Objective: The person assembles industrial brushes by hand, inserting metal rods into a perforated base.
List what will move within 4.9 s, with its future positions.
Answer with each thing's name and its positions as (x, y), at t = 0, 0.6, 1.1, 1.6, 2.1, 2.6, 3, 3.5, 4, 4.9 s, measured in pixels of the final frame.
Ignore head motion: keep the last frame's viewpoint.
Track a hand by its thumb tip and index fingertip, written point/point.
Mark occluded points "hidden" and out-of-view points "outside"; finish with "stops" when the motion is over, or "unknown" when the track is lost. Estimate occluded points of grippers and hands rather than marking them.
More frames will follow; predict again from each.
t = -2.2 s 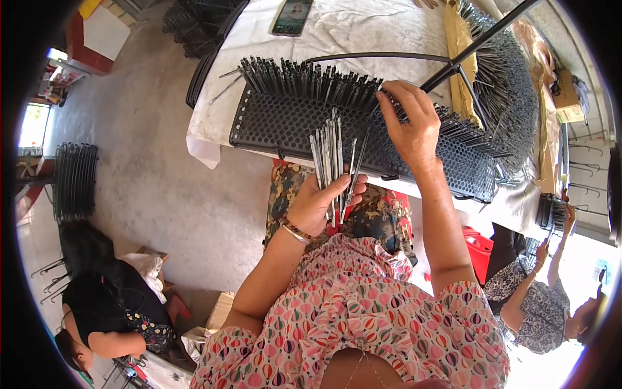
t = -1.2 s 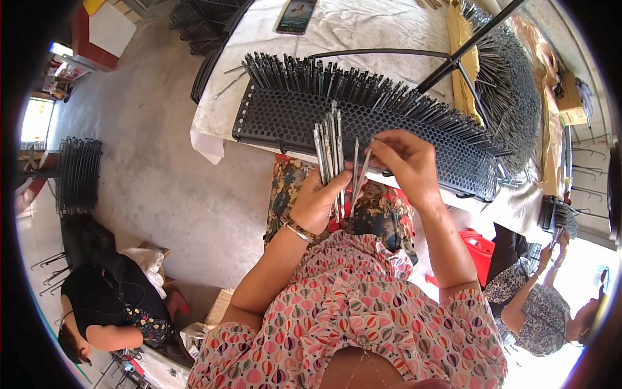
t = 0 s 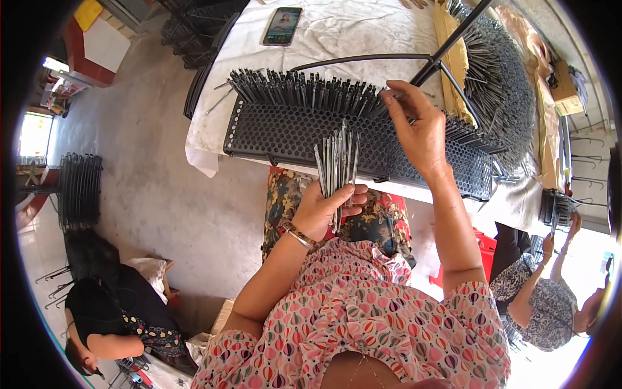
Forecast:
bundle of metal rods: (336, 172) (337, 169) (337, 173) (349, 173) (346, 175) (349, 171) (357, 176) (355, 177) (352, 175) (353, 172)
few thin metal rods: hidden hidden (369, 168) (401, 108) (393, 104) hidden hidden hidden hidden hidden
few thin metal rods: hidden hidden hidden hidden hidden hidden (406, 131) (413, 111) (407, 110) hidden
left hand: (350, 185)/(356, 181) (348, 185)/(356, 179) (353, 189)/(360, 177) (357, 187)/(364, 183) (356, 192)/(361, 185) (358, 193)/(365, 184) (368, 192)/(375, 180) (363, 191)/(371, 183) (359, 185)/(368, 183) (361, 186)/(364, 183)
right hand: (391, 99)/(392, 85) (381, 103)/(376, 88) (382, 136)/(379, 133) (416, 97)/(422, 89) (398, 106)/(406, 87) (391, 127)/(393, 117) (427, 111)/(422, 106) (425, 104)/(430, 93) (419, 107)/(425, 95) (393, 137)/(397, 129)

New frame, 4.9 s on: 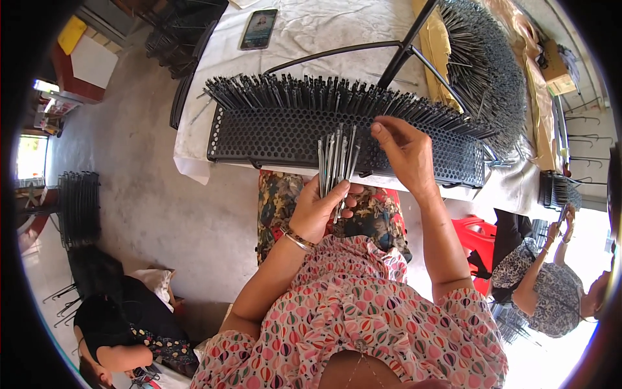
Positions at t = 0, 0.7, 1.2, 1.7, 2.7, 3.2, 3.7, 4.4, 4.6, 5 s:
bundle of metal rods: (336, 168) (335, 169) (338, 165) (332, 167) (346, 173) (349, 173) (352, 170) stops
few thin metal rods: hidden (363, 158) (391, 145) (368, 159) (405, 101) hidden hidden hidden hidden hidden
left hand: (345, 182)/(349, 179) (349, 186)/(350, 180) (349, 181)/(354, 171) (352, 182)/(349, 174) (358, 186)/(365, 180) (359, 189)/(366, 183) (359, 187)/(367, 180) (358, 180)/(369, 182) (357, 181)/(368, 182) (361, 185)/(368, 184)
right hand: (374, 129)/(378, 121) (377, 138)/(375, 133) (403, 119)/(400, 108) (379, 149)/(380, 133) (416, 94)/(418, 82) (398, 105)/(398, 88) (385, 138)/(386, 125) (427, 96)/(433, 84) (413, 102)/(419, 91) (384, 133)/(387, 121)

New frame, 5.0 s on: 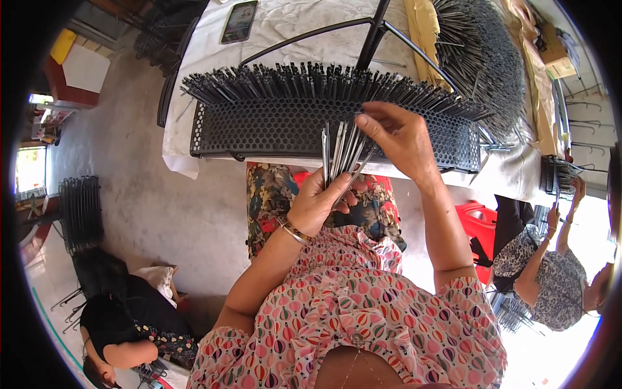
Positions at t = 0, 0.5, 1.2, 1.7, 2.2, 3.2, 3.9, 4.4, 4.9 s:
bundle of metal rods: (340, 159) (344, 166) (330, 158) (340, 157) (342, 159) (351, 166) (357, 163) (355, 161) (362, 164)
few thin metal rods: hidden (395, 112) (390, 128) (371, 164) (415, 97) (413, 93) hidden hidden hidden
left hand: (346, 174)/(355, 172) (351, 180)/(359, 171) (339, 169)/(347, 159) (353, 176)/(356, 164) (353, 178)/(357, 163) (357, 177)/(368, 170) (357, 171)/(371, 171) (358, 176)/(368, 170) (362, 179)/(373, 172)
right hand: (367, 118)/(371, 105) (424, 91)/(419, 80) (414, 97)/(408, 88) (380, 131)/(378, 127) (432, 85)/(431, 72) (425, 91)/(425, 79) (404, 93)/(405, 79) (406, 106)/(408, 93) (385, 134)/(382, 123)

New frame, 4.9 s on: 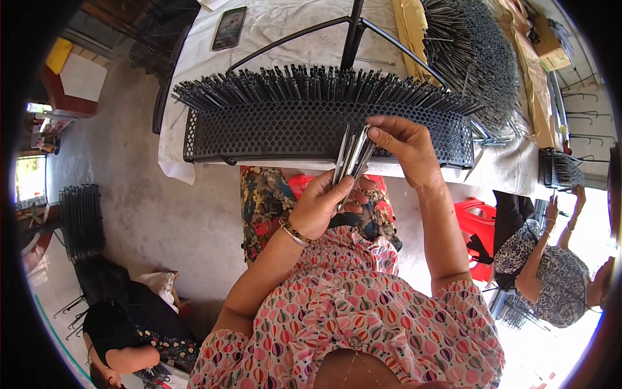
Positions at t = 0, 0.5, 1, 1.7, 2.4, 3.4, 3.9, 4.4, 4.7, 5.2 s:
left hand: (351, 179)/(363, 172) (354, 179)/(359, 172) (347, 173)/(355, 171) (333, 163)/(345, 168) (344, 168)/(360, 169) (356, 179)/(366, 179) (359, 167)/(368, 169) (358, 172)/(367, 173) (361, 173)/(373, 168) (356, 168)/(370, 165)
right hand: (372, 132)/(369, 122) (367, 138)/(368, 121) (370, 131)/(365, 113) (367, 123)/(362, 110) (361, 214)/(348, 207) (390, 129)/(384, 128) (420, 86)/(436, 65) (402, 97)/(408, 82) (384, 136)/(383, 133) (436, 81)/(437, 75)

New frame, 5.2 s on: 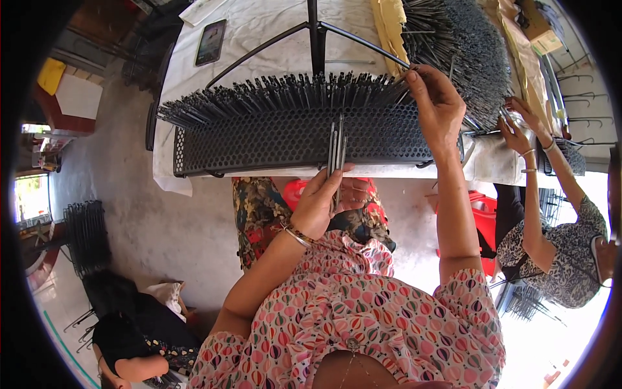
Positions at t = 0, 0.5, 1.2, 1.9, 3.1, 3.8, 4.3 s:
bundle of metal rods: (336, 156) (336, 162) (341, 162) (363, 175) (352, 178) (353, 174) (347, 152)
left hand: (338, 172)/(354, 167) (332, 171)/(351, 167) (341, 177)/(356, 172) (362, 192)/(375, 188) (344, 173)/(364, 172) (345, 168)/(368, 166) (349, 175)/(368, 171)
right hand: (413, 76)/(415, 69) (393, 86)/(398, 70) (383, 90)/(382, 73) (374, 146)/(367, 144) (403, 87)/(420, 60) (374, 187)/(372, 164) (403, 125)/(403, 109)

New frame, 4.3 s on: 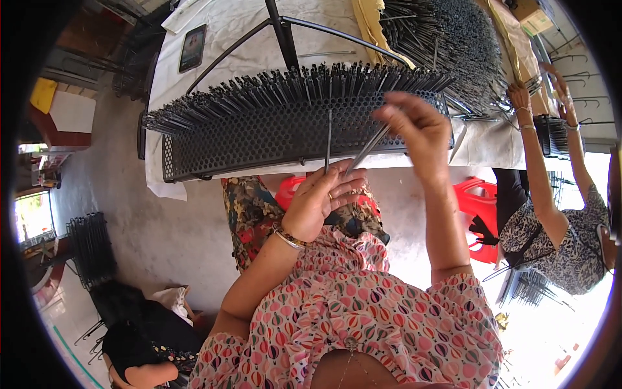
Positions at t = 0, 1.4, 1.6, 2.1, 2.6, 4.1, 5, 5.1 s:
bundle of metal rods: (328, 146) (344, 154) (335, 156) (344, 147) hidden hidden hidden hidden
few thin metal rods: (369, 146) (399, 84) (400, 83) hidden hidden hidden hidden hidden
left hand: (331, 169)/(352, 164) (343, 175)/(362, 176) (335, 179)/(340, 163) (338, 160)/(345, 143) (363, 117)/(374, 141) (350, 155)/(348, 133) (348, 161)/(345, 139) (348, 161)/(345, 138)
right hand: (383, 113)/(382, 97) (420, 63)/(424, 57) (422, 64)/(426, 57) (378, 91)/(380, 70) (374, 161)/(368, 141) (401, 89)/(408, 75) (424, 69)/(425, 54) (423, 64)/(422, 54)

